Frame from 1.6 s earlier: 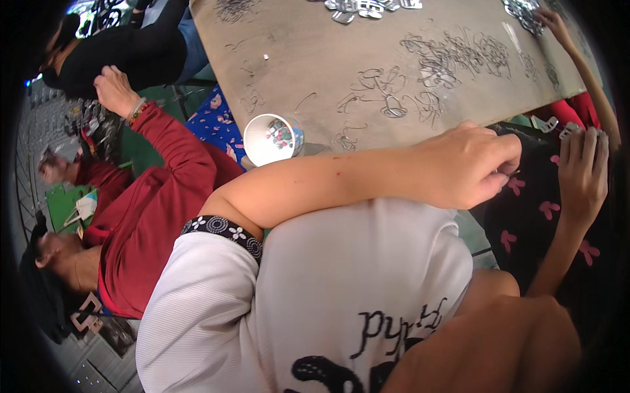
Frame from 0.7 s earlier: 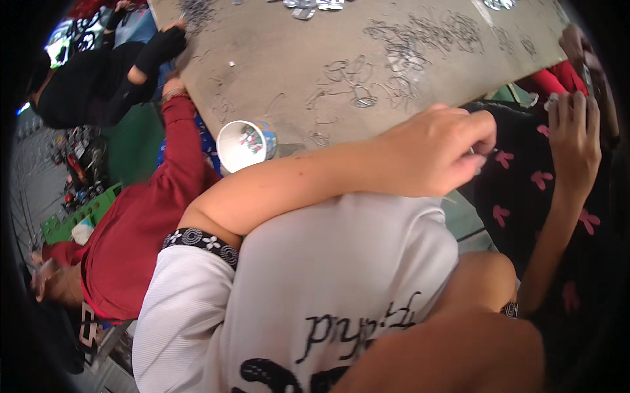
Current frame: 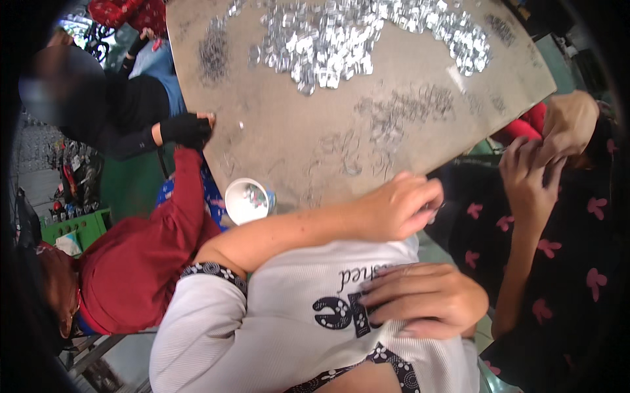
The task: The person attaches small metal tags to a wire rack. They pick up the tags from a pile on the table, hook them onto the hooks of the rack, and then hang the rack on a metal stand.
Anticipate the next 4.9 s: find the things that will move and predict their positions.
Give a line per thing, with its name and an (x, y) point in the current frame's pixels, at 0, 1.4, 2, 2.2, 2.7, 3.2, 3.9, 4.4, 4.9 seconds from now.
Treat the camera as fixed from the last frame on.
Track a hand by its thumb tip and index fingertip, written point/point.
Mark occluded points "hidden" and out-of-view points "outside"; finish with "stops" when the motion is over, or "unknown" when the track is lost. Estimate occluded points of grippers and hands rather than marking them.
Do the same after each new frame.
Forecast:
long chain of metal tags on wire hooks: hidden (441, 234) (415, 238) (415, 231) (411, 218) (415, 222) (417, 208) (415, 217) (424, 219)
silver slotted metal tag: hidden hidden hidden hidden (353, 63) (403, 127) (426, 201) (438, 215) (441, 220)
left hand: (425, 215)/(429, 211) (437, 233)/(444, 230) (412, 237)/(418, 234) (413, 233)/(418, 228) (413, 225)/(415, 218) (409, 222)/(417, 217) (411, 220)/(414, 213) (365, 101)/(365, 99) (365, 95)/(365, 95)
right hand: (423, 256)/(415, 234) (450, 191)/(440, 181) (360, 104)/(356, 93) (356, 96)/(354, 85) (354, 79)/(346, 62) (415, 132)/(409, 117) (430, 215)/(437, 200) (442, 228)/(451, 216) (445, 233)/(456, 220)

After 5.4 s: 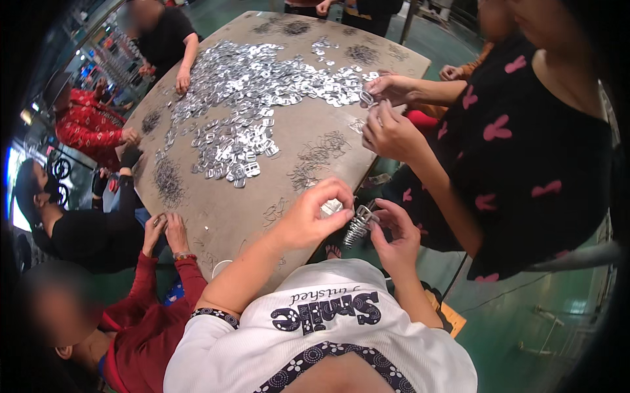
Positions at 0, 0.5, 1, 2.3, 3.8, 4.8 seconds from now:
long chain of metal tags on wire hooks: (356, 229) (353, 235) (383, 204) (547, 350) outside hidden
silver slotted metal tag: (363, 213) (380, 235) (434, 253) hidden hidden hidden
left hand: (349, 215)/(346, 211) (376, 236)/(378, 229) (411, 268)/(423, 258) (328, 224)/(331, 219) (382, 241)/(382, 235) (379, 234)/(380, 229)
right hand: (372, 223)/(378, 202) (380, 242)/(388, 226) (433, 262)/(444, 264) unknown

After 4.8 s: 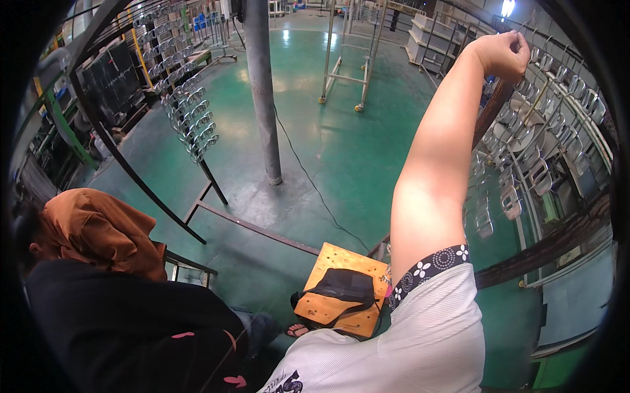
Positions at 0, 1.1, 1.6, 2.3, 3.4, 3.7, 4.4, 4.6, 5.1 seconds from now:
long chain of metal tags on wire hooks: (489, 138) (424, 206) stops
silver slotted metal tag: hidden hidden hidden hidden hidden hidden outside outside (254, 379)
left hand: (252, 365)/(247, 365) (248, 376)/(243, 374) (248, 388)/(243, 386) outside outside outside outside outside outside
right hand: (513, 37)/(513, 36) (453, 32)/(494, 28) (363, 140)/(370, 132) (322, 247)/(320, 244) (266, 392)/(264, 391) (271, 386)/(270, 384) (272, 388)/(270, 386) outside (260, 379)/(255, 376)

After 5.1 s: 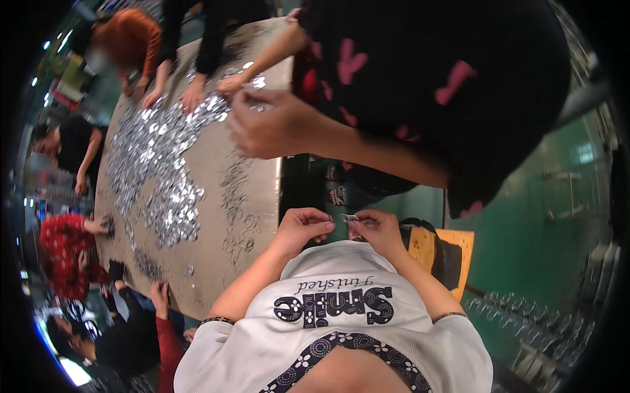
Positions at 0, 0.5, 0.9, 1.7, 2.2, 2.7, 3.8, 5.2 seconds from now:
silver slotted metal tag: (350, 218) (401, 229) (438, 247) (479, 264) (491, 275) (493, 289) hidden hidden
left hand: (330, 227)/(330, 223) (395, 225)/(392, 222) (443, 239)/(441, 236) (482, 261)/(481, 257) (495, 273)/(497, 269) (497, 283)/(500, 279) (430, 251)/(437, 248) (221, 186)/(222, 186)
right hand: (354, 224)/(354, 218) (400, 234)/(402, 230) (434, 255)/(437, 253) (478, 333)/(482, 324) (496, 322)/(500, 305) (504, 319)/(506, 292) (466, 311)/(466, 298) (308, 203)/(307, 202)

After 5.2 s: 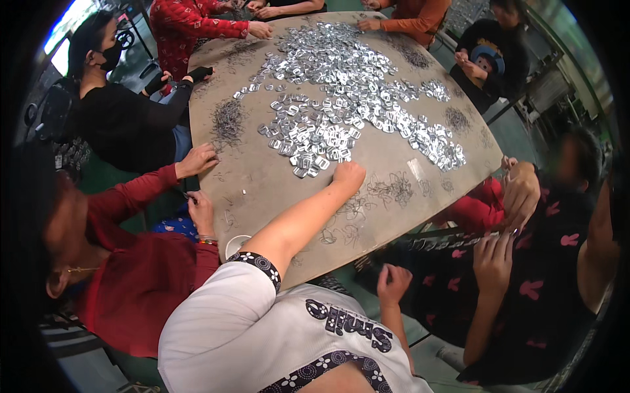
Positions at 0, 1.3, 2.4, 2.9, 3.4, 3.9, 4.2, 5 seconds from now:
silver slotted metal tag: hidden (363, 163) (328, 181) (330, 182) (331, 188) (337, 187) (341, 187) (347, 173)
silver slotted metal tag: hidden hidden hidden (339, 159) (352, 166) (343, 168) (342, 168) (351, 160)
left hand: (354, 175)/(354, 176) (329, 193)/(328, 194) (323, 179)/(319, 177) (325, 176)/(321, 175) (328, 182)/(324, 180) (342, 185)/(338, 180) (339, 182)/(336, 177) (316, 208)/(315, 205)
right hand: (386, 268)/(386, 266) (356, 165)/(362, 155) (331, 185)/(333, 179) (334, 164)/(339, 152) (349, 172)/(351, 165) (348, 172)/(348, 166) (349, 173)/(349, 168) (358, 167)/(357, 160)

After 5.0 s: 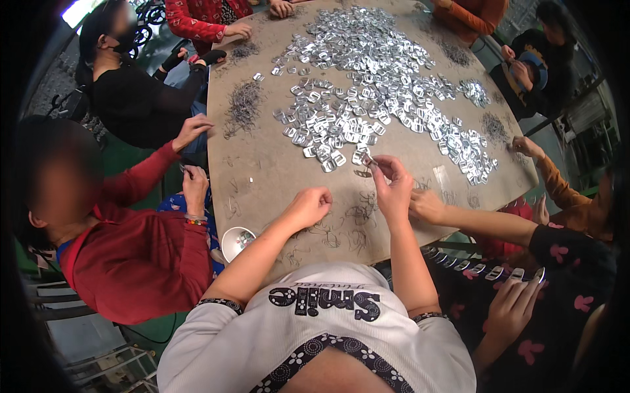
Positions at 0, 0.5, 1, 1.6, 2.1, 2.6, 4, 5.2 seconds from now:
silver slotted metal tag: (362, 174) (342, 179) (331, 185) (329, 189) (339, 185) (346, 180) hidden (332, 182)
silver slotted metal tag: (368, 159) (345, 167) (332, 172) (326, 172) (339, 174) (355, 167) hidden hidden
silver slotted metal tag: hidden hidden hidden (360, 156) (345, 158) (358, 153) (339, 159) (333, 156)
left hand: (325, 206)/(325, 202) (327, 200)/(325, 195) (331, 171)/(330, 167) (324, 175)/(323, 174) (336, 176)/(334, 172) (324, 172)/(325, 169) (328, 160)/(328, 155) (324, 173)/(321, 169)
right hand: (375, 168)/(375, 160) (352, 173)/(352, 165) (342, 180)/(341, 171) (353, 162)/(364, 151) (349, 155)/(348, 160) (361, 153)/(359, 155) (342, 170)/(342, 163) (340, 156)/(337, 148)

